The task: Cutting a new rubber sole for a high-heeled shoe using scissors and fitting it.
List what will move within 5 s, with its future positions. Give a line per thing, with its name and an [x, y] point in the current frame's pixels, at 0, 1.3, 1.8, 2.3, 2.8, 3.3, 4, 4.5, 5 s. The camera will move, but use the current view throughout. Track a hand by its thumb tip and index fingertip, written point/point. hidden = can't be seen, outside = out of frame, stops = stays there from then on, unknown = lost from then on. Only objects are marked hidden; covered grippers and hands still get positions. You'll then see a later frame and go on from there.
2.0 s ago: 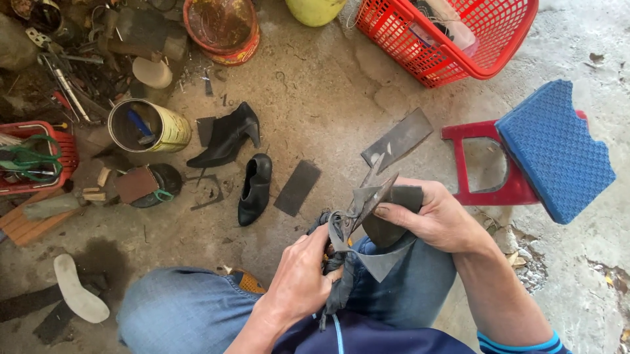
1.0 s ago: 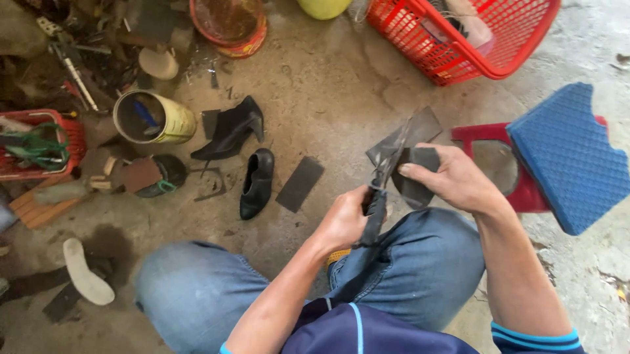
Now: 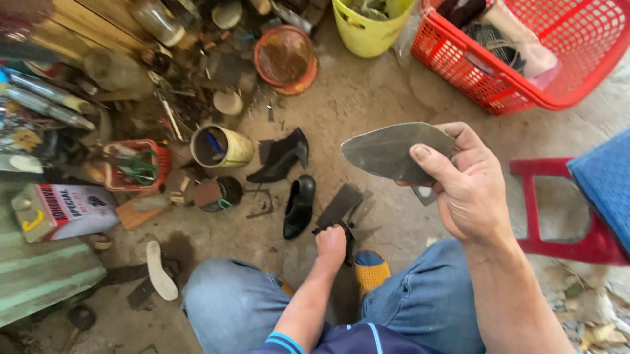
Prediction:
large scissors with cloth-wrapped handles: [345, 226] [338, 237] stops
dark rubber sole piece: [396, 152] [358, 142] [378, 148] [334, 162] [290, 177] [232, 193] [239, 234] [242, 235] [244, 244]
black high-heeled shoe: [298, 206] [291, 182] [302, 190] [353, 162] [249, 206] [222, 231] [201, 253] [206, 251] [201, 257]
left hand: [334, 231]/[336, 234] [301, 186]/[290, 181] [305, 186]/[304, 190] [311, 224]/[316, 208] [284, 218]/[277, 199] [219, 209]/[239, 183] [194, 243]/[230, 201] [200, 241]/[233, 199] [200, 254]/[225, 208]
right hand: [416, 150]/[431, 142] [357, 144]/[355, 116] [392, 132]/[375, 118] [396, 123]/[374, 123] [290, 179]/[294, 148] [240, 243]/[230, 195] [246, 272]/[227, 232] [246, 277]/[232, 235] [244, 279]/[233, 246]

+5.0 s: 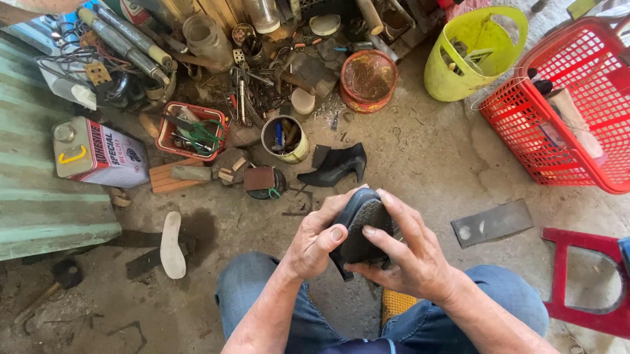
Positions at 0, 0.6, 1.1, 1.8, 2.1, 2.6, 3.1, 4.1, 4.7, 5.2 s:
dark rubber sole piece: [368, 232] [371, 223] [375, 221] [370, 216] [372, 218] [374, 230] [371, 223] [342, 210] [325, 202] [335, 210]
black high-heeled shoe: [348, 231] [351, 230] [353, 232] [349, 251] [352, 230] [355, 231] [354, 232] [350, 207] [342, 207] [342, 206]
left hand: [344, 229]/[361, 192] [348, 214]/[364, 187] [355, 208]/[367, 183] [350, 198]/[373, 195] [352, 209]/[368, 186] [354, 229]/[373, 198] [352, 215]/[366, 188] [335, 202]/[332, 186] [312, 199]/[318, 181] [332, 211]/[326, 189]
right hand: [350, 267]/[370, 230] [351, 264]/[377, 216] [357, 264]/[378, 206] [369, 251]/[369, 199] [364, 250]/[375, 212] [367, 255]/[367, 234] [367, 251]/[368, 215] [357, 244]/[379, 190] [365, 236]/[364, 220] [370, 239]/[362, 215]

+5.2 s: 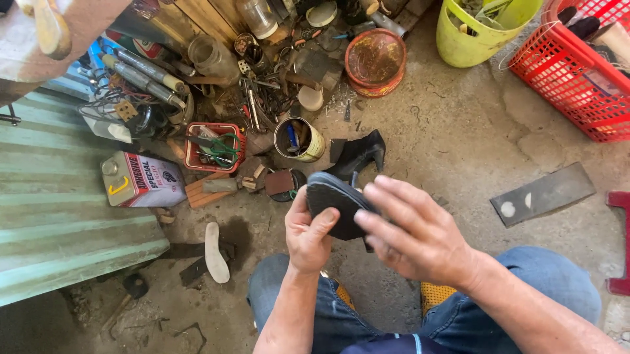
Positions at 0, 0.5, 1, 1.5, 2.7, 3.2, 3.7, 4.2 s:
dark rubber sole piece: [340, 209] [357, 202] [373, 218] [385, 220] [339, 199] [378, 177] [481, 123] [496, 141]
black high-heeled shoe: [346, 205] [344, 213] [353, 243] [367, 256] [355, 216] [356, 205] [360, 194] [362, 197]
left hand: [336, 210]/[328, 189] [362, 210]/[351, 182] [355, 208]/[370, 194] [363, 213]/[374, 210] [330, 196]/[327, 177] [345, 204]/[330, 163] [358, 213]/[344, 179] [352, 222]/[349, 202]
right hand: [370, 238]/[356, 216] [369, 232]/[357, 205] [379, 253]/[364, 191] [392, 251]/[371, 193] [354, 234]/[368, 172] [369, 217]/[386, 152] [499, 157]/[450, 112] [518, 139]/[499, 142]

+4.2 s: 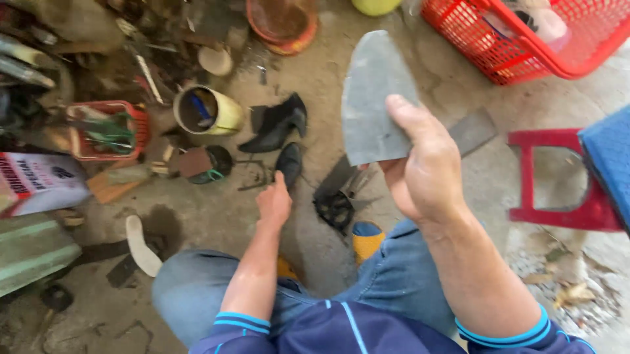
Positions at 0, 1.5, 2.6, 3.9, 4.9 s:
large scissors with cloth-wrapped handles: [341, 201] [325, 187] [328, 233] [345, 239] [340, 240]
dark rubber sole piece: [376, 103] [427, 83] [387, 170] [400, 181] [388, 185]
black high-heeled shoe: [287, 167] [280, 180] stops
left hand: [283, 193]/[279, 173] [329, 177]/[330, 169] [332, 258]/[324, 223] [341, 272]/[331, 225] [336, 268]/[332, 244]
right hand: [395, 100]/[380, 103] [405, 107]/[420, 92] [363, 187]/[369, 186] [373, 199]/[374, 181] [362, 207]/[363, 190]

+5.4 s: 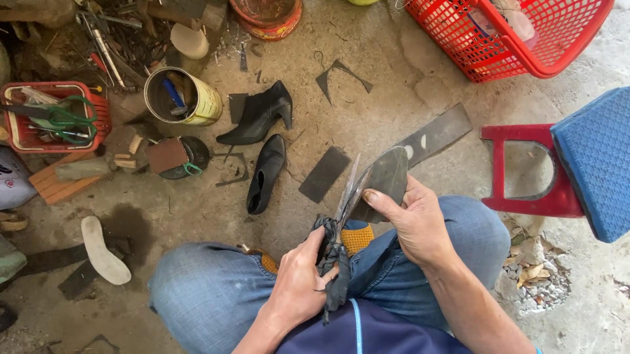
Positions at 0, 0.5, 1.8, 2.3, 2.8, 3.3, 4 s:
dark rubber sole piece: [384, 184] [379, 189] [384, 198] [375, 208] [371, 215] [374, 214] [375, 219]
left hand: [338, 271]/[327, 229] [334, 268]/[330, 233] [343, 267]/[334, 239] [342, 265]/[334, 242] [345, 266]/[334, 229] [343, 263]/[333, 234] [345, 263]/[334, 235]
right hand: [368, 194]/[368, 178] [365, 199]/[363, 184] [369, 199]/[365, 187] [361, 205]/[353, 191] [362, 202]/[355, 201] [363, 200]/[356, 200] [361, 207]/[352, 202]

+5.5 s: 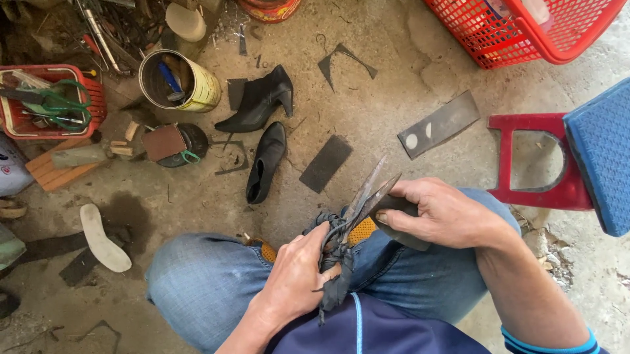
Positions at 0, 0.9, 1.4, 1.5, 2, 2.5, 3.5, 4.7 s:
large scissors with cloth-wrapped handles: [344, 232] [366, 216] [362, 220] [359, 220] [356, 223] [355, 225] [349, 227] [347, 228]
dark rubber sole piece: [400, 222] [442, 182] [448, 178] [448, 178] [448, 181] [446, 179] [428, 175] [430, 180]
left hand: [340, 266]/[331, 229] [371, 254]/[357, 210] [361, 256]/[344, 207] [357, 256]/[341, 210] [354, 265]/[338, 213] [347, 262]/[337, 219] [345, 269]/[335, 219] [338, 265]/[332, 238]
right hand: [381, 217]/[378, 209] [406, 190]/[418, 165] [407, 189]/[412, 171] [407, 190]/[409, 177] [402, 195]/[402, 181] [403, 194]/[405, 177] [392, 192]/[387, 191] [386, 200]/[386, 186]

